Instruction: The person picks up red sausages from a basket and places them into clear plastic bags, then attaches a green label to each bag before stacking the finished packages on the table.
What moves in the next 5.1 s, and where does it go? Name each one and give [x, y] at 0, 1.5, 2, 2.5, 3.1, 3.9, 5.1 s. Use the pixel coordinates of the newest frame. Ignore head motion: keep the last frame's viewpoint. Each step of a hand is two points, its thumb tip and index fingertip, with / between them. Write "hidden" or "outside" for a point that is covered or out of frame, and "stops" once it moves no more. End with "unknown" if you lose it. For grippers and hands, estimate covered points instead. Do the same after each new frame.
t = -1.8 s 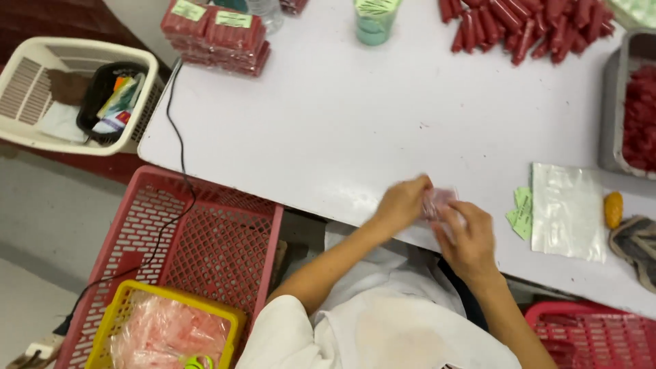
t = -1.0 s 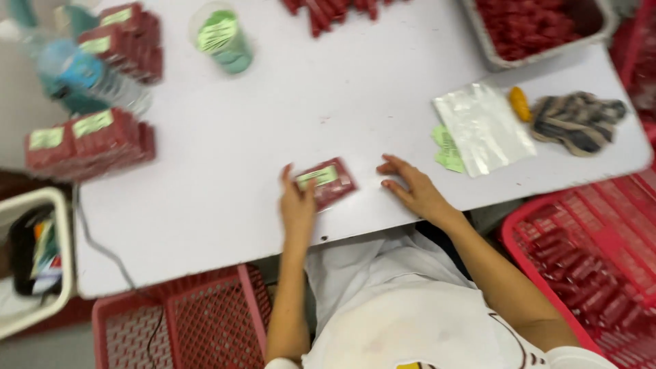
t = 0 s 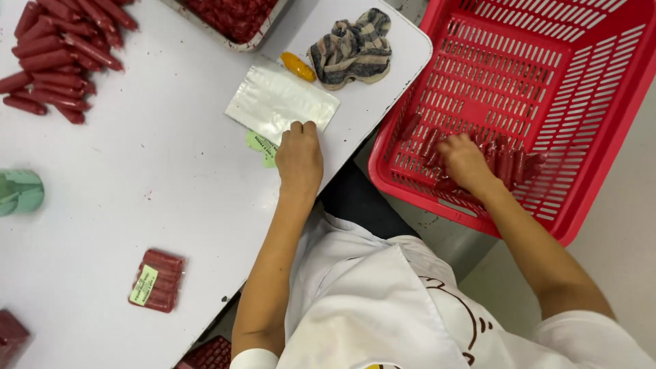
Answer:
clear plastic bag: [282, 103] [197, 198] [199, 198] [196, 201] [180, 215] [171, 238] [221, 227]
bunch of red sausages: hidden [408, 154] [410, 158] [458, 149] [454, 133] [239, 207] [221, 226]
left hand: [309, 142]/[310, 136] [233, 200]/[232, 200] [232, 200]/[230, 201] [238, 195]/[233, 200] [220, 211]/[215, 201] [212, 220]/[213, 216] [218, 245]/[183, 258]
right hand: [447, 155]/[440, 150] [397, 148]/[406, 145] [403, 152]/[405, 147] [465, 156]/[467, 155] [467, 128]/[467, 122] [238, 219]/[231, 198] [278, 213]/[262, 202]

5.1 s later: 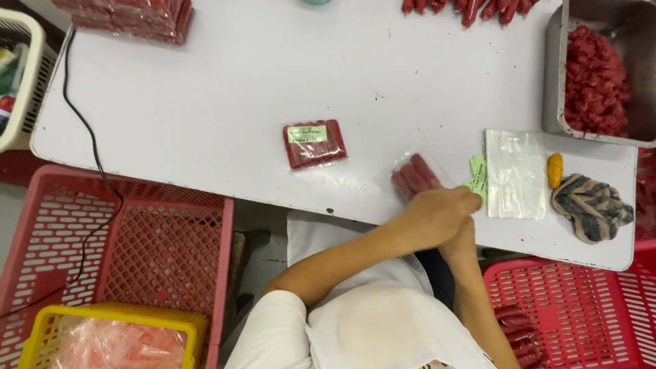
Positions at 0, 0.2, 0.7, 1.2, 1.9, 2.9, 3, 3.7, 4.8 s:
clear plastic bag: [420, 179] [416, 182] [419, 182] [417, 185] [414, 184] [418, 190] [420, 190] [403, 177] [400, 167]
bunch of red sausages: [415, 177] [414, 179] [415, 180] [412, 181] [407, 180] [405, 180] [408, 182] [399, 175] [399, 159]
red sausage: hidden hidden hidden hidden hidden [549, 319] [557, 292] [402, 177] [399, 154]
left hand: [437, 193]/[417, 171] [406, 172]/[406, 156] [410, 178]/[402, 168] [407, 173]/[402, 164] [404, 175]/[397, 166] [399, 168]/[402, 155] [400, 171]/[402, 157] [389, 177]/[390, 153] [422, 167]/[422, 172]
right hand: [427, 213]/[429, 195] [420, 202]/[427, 189] [427, 191]/[431, 183] [426, 207]/[414, 191] [427, 202]/[409, 177] [554, 325]/[555, 315] [569, 300]/[578, 297] [412, 193]/[409, 184] [427, 204]/[424, 199]

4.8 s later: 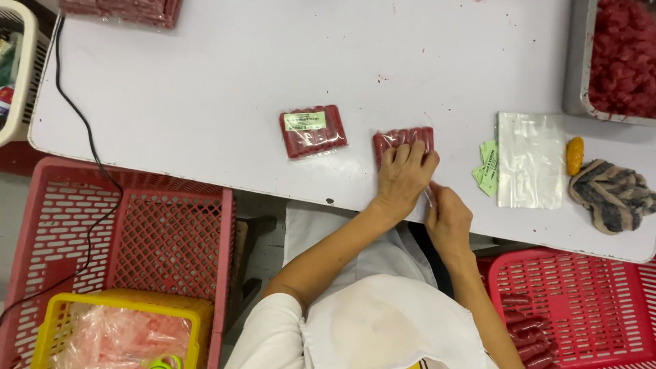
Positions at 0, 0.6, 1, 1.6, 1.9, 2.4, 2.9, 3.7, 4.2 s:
clear plastic bag: [405, 154] [402, 157] [397, 153] [401, 160] [401, 160] [399, 160] [411, 183] [425, 192] [424, 139]
bunch of red sausages: [404, 145] [403, 149] [395, 145] [400, 147] [400, 147] [396, 147] [407, 175] [402, 181] [421, 143]
green paper label: hidden hidden [484, 176] [497, 174] [504, 190] [415, 213] [409, 180] hidden hidden
left hand: [428, 154]/[427, 159] [383, 197]/[388, 191] [397, 193]/[406, 179] [485, 203]/[480, 175] [480, 198]/[481, 167] [412, 205]/[411, 205] [395, 200]/[398, 181] [449, 182]/[453, 176] [414, 138]/[407, 130]
right hand: [433, 193]/[430, 188] [388, 173]/[401, 149] [405, 202]/[410, 163] [499, 183]/[499, 177] [504, 208]/[511, 196] [418, 212]/[416, 222] [417, 188]/[416, 196] [437, 233]/[430, 228] [433, 134]/[440, 103]

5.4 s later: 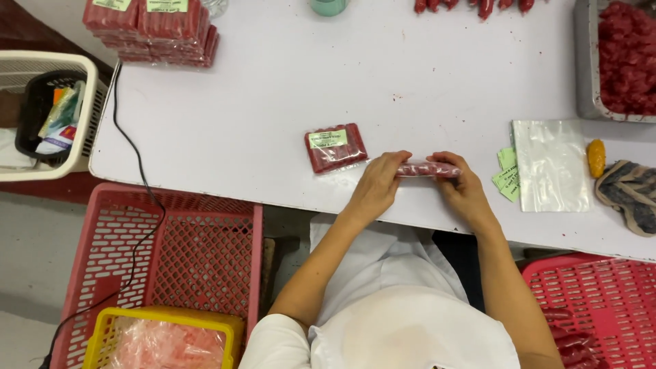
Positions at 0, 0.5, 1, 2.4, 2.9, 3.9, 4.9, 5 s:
clear plastic bag: [426, 169] [349, 137] [332, 140] stops
bunch of red sausages: [426, 169] [349, 141] [332, 142] stops
green paper label: hidden [344, 127] [324, 130] stops
clear plastic bag: hidden hidden hidden [504, 96] [459, 109] [476, 142] [473, 138] [474, 135]
bunch of red sausages: hidden hidden hidden hidden hidden [548, 323] [527, 321] [526, 315]
left hand: [401, 176]/[411, 155] [323, 140]/[316, 120] [380, 152]/[372, 130] [508, 154]/[511, 156] [459, 154]/[468, 152] [473, 176]/[480, 175] stops
right hand: [433, 179]/[434, 153] [363, 138]/[365, 115] [425, 179]/[416, 168] [481, 224]/[478, 218] [449, 219]/[442, 209] [553, 321]/[554, 311] [523, 324]/[518, 316] [525, 321]/[519, 310]

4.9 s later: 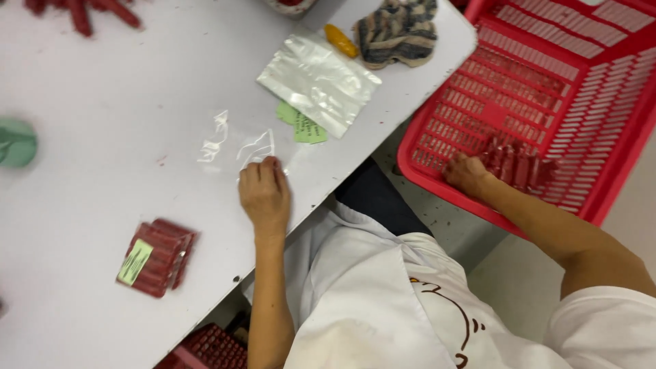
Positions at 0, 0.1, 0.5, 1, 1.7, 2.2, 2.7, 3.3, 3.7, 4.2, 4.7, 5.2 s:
clear plastic bag: [238, 144] [235, 141] [241, 140] [232, 149] [224, 161] [211, 181] [204, 179] [246, 186] [264, 185] [264, 184] [274, 183] [279, 181]
bunch of red sausages: [456, 169] [453, 164] [485, 148] [494, 177] [384, 164] [281, 170] [263, 159] [244, 184] [260, 185] [260, 185] [262, 183] [264, 182]
left hand: [274, 164]/[273, 162] [274, 164]/[273, 161] [277, 163]/[276, 159] [270, 166]/[271, 163] [264, 176]/[269, 165] [256, 171]/[264, 171] [272, 176]/[273, 167] [283, 189]/[286, 189] [244, 196]/[239, 181] [244, 185]/[240, 179] [241, 188]/[233, 194] [231, 204]/[234, 198]
right hand: [455, 175]/[449, 171] [456, 169]/[447, 164] [480, 145]/[484, 133] [503, 187]/[493, 172] [401, 153]/[398, 136] [301, 183]/[295, 167] [287, 171]/[281, 156] [301, 177]/[290, 174] [284, 184]/[265, 165] [277, 200]/[264, 197] [445, 155]/[435, 143] [497, 152]/[504, 141]

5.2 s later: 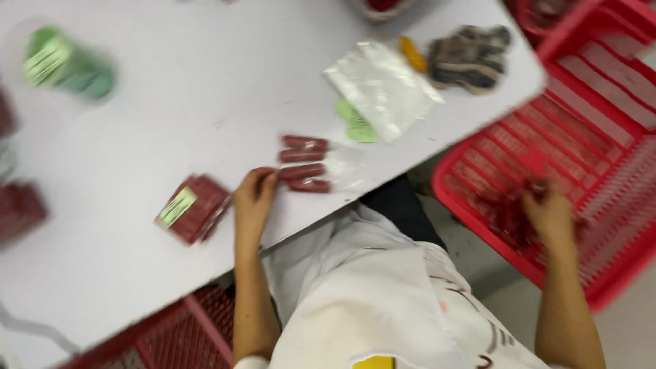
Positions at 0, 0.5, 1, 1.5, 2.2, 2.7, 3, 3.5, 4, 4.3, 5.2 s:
clear plastic bag: [318, 166] [298, 159] [292, 168] [295, 168] [270, 171] [267, 186] [263, 183] [271, 173] [262, 170] stops
bunch of red sausages: [304, 164] [278, 165] [273, 173] [273, 176] [253, 179] [248, 191] [246, 189] [252, 173] [253, 161] [253, 161] [256, 166]
red sausage: [533, 190] [311, 164] [297, 193] [303, 185] [254, 180] [248, 191] [245, 189] [249, 170] [253, 161] [253, 161] [256, 166]
green paper label: hidden hidden hidden hidden [348, 141] [348, 141] [348, 141] [348, 141] [346, 133] [340, 138] [311, 192]
left hand: [271, 176]/[274, 172] [284, 168]/[269, 156] [281, 164]/[264, 155] [266, 168]/[263, 154] [296, 195]/[296, 187] [298, 227]/[298, 222] [283, 206]/[283, 204] [285, 162]/[287, 162] [306, 186]/[305, 186] [340, 178]/[334, 164] [300, 193]/[304, 197]
right hand: [525, 193]/[534, 184] [328, 162]/[336, 151] [320, 184]/[308, 173] [342, 181]/[345, 173] [302, 173]/[294, 154] [291, 194]/[284, 172] [311, 185]/[292, 157] [318, 177]/[316, 177] [359, 142]/[360, 133] [361, 149]/[356, 143] [324, 190]/[329, 201]

